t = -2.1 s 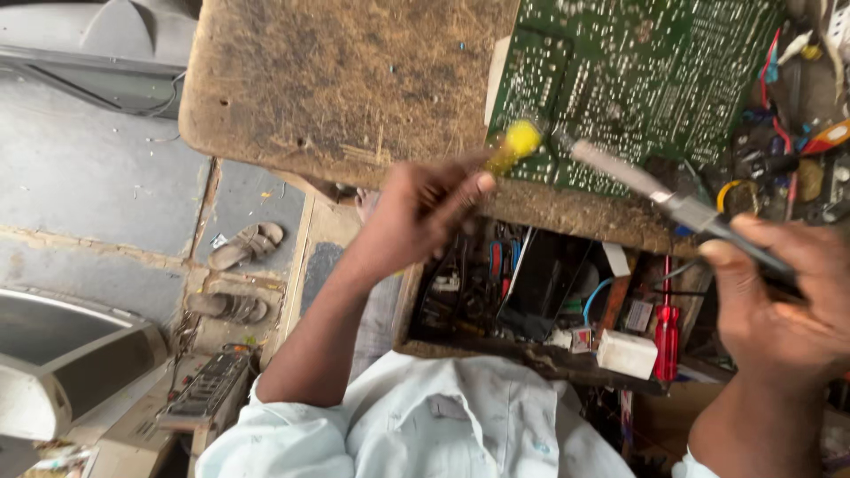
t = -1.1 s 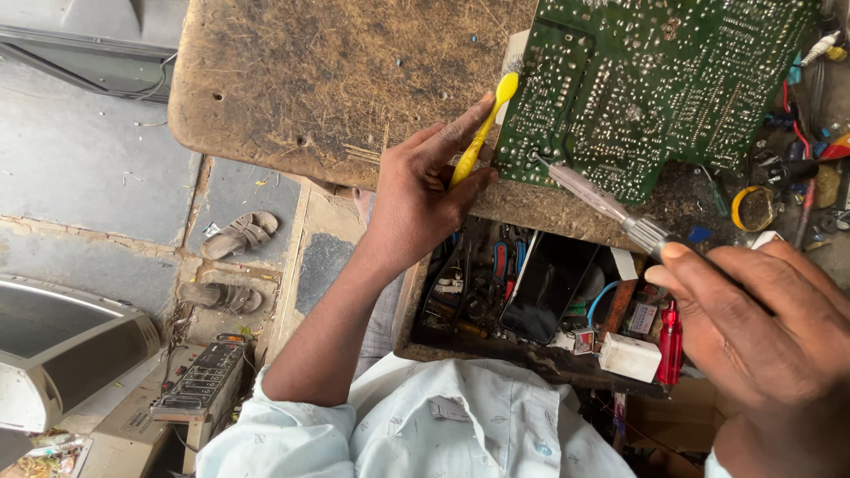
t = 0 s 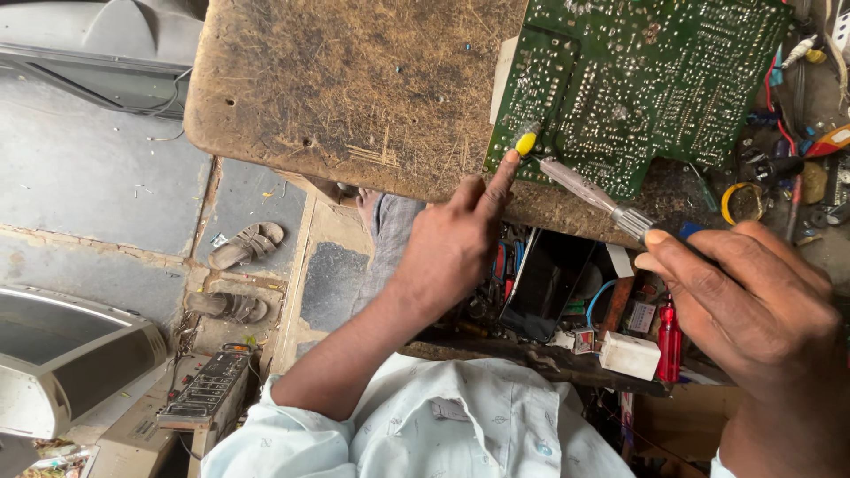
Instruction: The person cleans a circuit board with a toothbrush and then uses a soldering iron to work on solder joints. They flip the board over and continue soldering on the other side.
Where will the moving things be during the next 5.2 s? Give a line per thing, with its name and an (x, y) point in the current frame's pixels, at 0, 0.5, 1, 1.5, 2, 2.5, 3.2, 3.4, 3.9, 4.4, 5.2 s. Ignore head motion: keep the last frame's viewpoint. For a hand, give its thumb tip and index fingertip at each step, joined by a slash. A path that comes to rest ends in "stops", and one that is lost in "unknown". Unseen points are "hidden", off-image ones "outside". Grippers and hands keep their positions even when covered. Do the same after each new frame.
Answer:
yellow toothbrush: (521, 150) (524, 162) (458, 108) (471, 114) (471, 113) (473, 115) (475, 115) (479, 119) (504, 131) (512, 134) (513, 164)
soldering iron: (630, 220) (784, 209) (715, 212) (658, 208) (647, 205) (607, 215) (588, 208) (588, 208) (595, 220) (599, 218) (751, 197)
left hand: (481, 226)/(505, 152) (488, 229)/(521, 168) (476, 152)/(459, 78) (491, 171)/(471, 75) (490, 168)/(472, 71) (489, 170)/(476, 80) (482, 158)/(472, 87) (481, 167)/(470, 99) (487, 209)/(491, 136) (478, 221)/(488, 148) (487, 222)/(480, 224)
right hand: (643, 259)/(645, 232) (789, 286)/(806, 275) (756, 257)/(787, 243) (686, 239)/(718, 224) (663, 239)/(684, 218) (632, 251)/(623, 226) (624, 274)/(603, 231) (625, 270)/(603, 228) (616, 275)/(610, 241) (609, 274)/(609, 238) (784, 289)/(800, 272)

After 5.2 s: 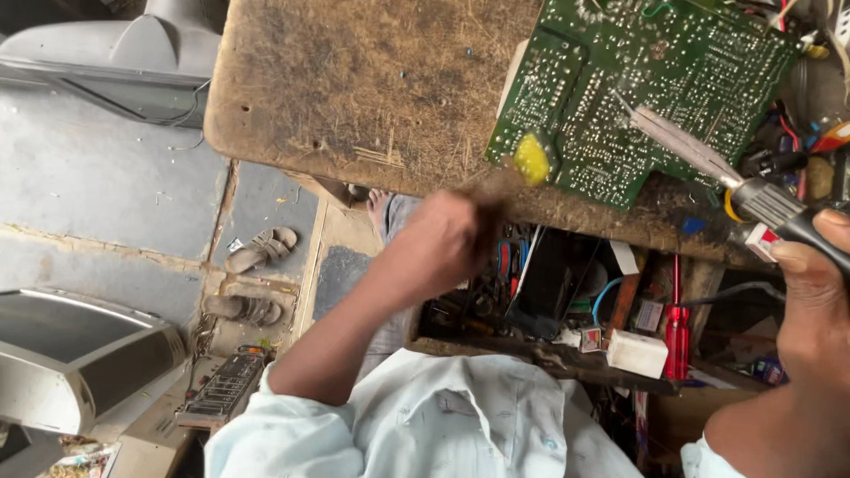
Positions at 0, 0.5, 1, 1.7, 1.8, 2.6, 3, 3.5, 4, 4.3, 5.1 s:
yellow toothbrush: (522, 167) (494, 90) (495, 97) (542, 93) (524, 110) (533, 105) (533, 103) (479, 144) (513, 149) (521, 160) (514, 147)
soldering iron: (757, 198) (696, 212) (645, 205) hidden hidden hidden hidden (606, 218) (599, 217) (605, 219) (748, 200)
green circuit board: (640, 90) (646, 94) (644, 91) (592, 141) (572, 155) (581, 137) (583, 152) (633, 106) stops
left hand: (497, 223)/(490, 226) (504, 130)/(492, 68) (498, 144)/(495, 71) (534, 146)/(529, 82) (533, 140)/(527, 80) (543, 121)/(540, 71) (540, 141)/(531, 88) (481, 192)/(469, 123) (501, 225)/(498, 156) (495, 249)/(501, 175) (500, 204)/(495, 173)
right hand: (793, 288)/(808, 272) (748, 239)/(760, 225) (670, 230)/(686, 215) unknown

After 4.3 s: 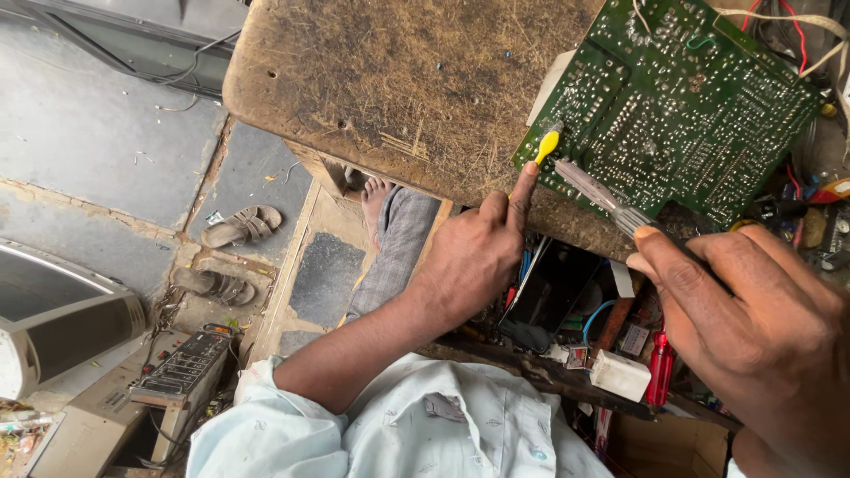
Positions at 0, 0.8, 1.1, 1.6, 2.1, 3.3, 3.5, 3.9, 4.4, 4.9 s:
yellow toothbrush: (542, 154) (541, 138) (520, 78) (530, 89) (533, 100) (547, 112) stops
soldering iron: (628, 219) (757, 223) (694, 223) (666, 222) (664, 220) (644, 222) stops
green circuit board: (669, 116) (669, 116) (681, 108) (686, 105) (681, 100) (676, 103) (678, 104) stops
left hand: (501, 241)/(521, 166) (519, 193)/(516, 162) (527, 137)/(520, 54) (526, 149)/(534, 69) (527, 156)/(540, 97) (526, 156)/(540, 125) stops
right hand: (651, 265)/(644, 232) (806, 259)/(821, 242) (742, 235)/(729, 237) (712, 228)/(694, 233) (693, 233)/(690, 225) (673, 232)/(667, 224) (673, 232)/(670, 221) (671, 232)/(667, 224) stops

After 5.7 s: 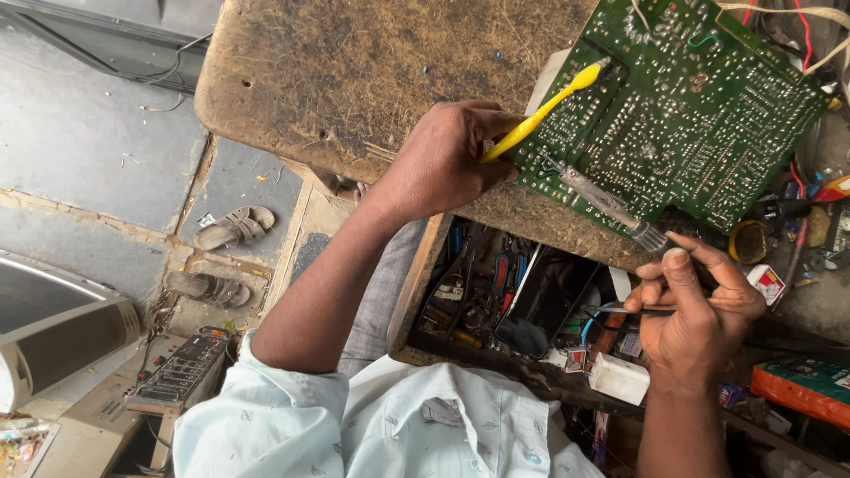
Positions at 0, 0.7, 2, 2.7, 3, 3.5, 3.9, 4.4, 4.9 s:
soldering iron: (645, 235) (646, 234) (648, 226) (649, 224) (657, 225) (650, 226) (695, 229) (660, 244) (657, 247)
right hand: (676, 252)/(672, 239) (670, 253)/(668, 241) (667, 238)/(670, 223) (671, 235)/(672, 220) (681, 235)/(687, 223) (673, 241)/(674, 230) (723, 247)/(712, 244) (687, 259)/(682, 253) (687, 261)/(681, 255)

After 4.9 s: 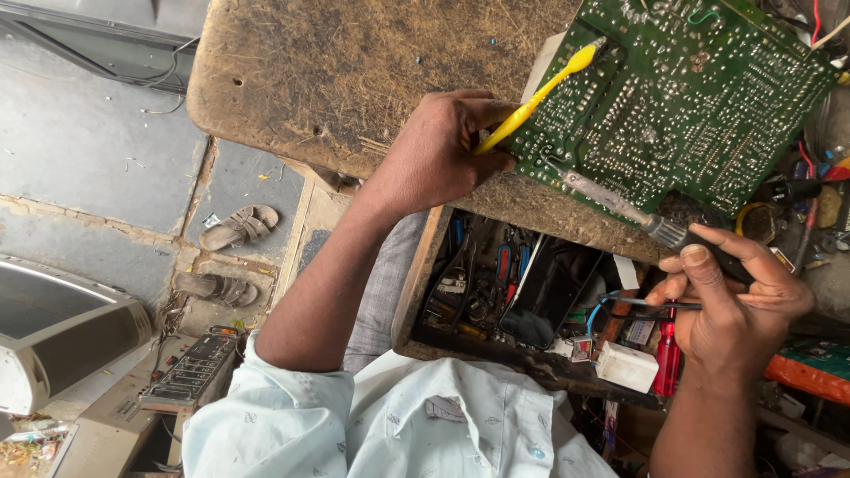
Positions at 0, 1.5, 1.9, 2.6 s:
yellow toothbrush: (531, 105) (520, 56) (517, 95) (512, 161)
soldering iron: (664, 231) (772, 263) (797, 335) (780, 331)
green circuit board: (673, 98) (676, 100) (661, 101) (630, 124)
left hand: (511, 162)/(521, 121) (515, 112)/(516, 86) outside (547, 156)/(529, 159)
right hand: (695, 244)/(690, 238) (815, 286)/(830, 267) (835, 368)/(847, 356) (808, 364)/(817, 356)

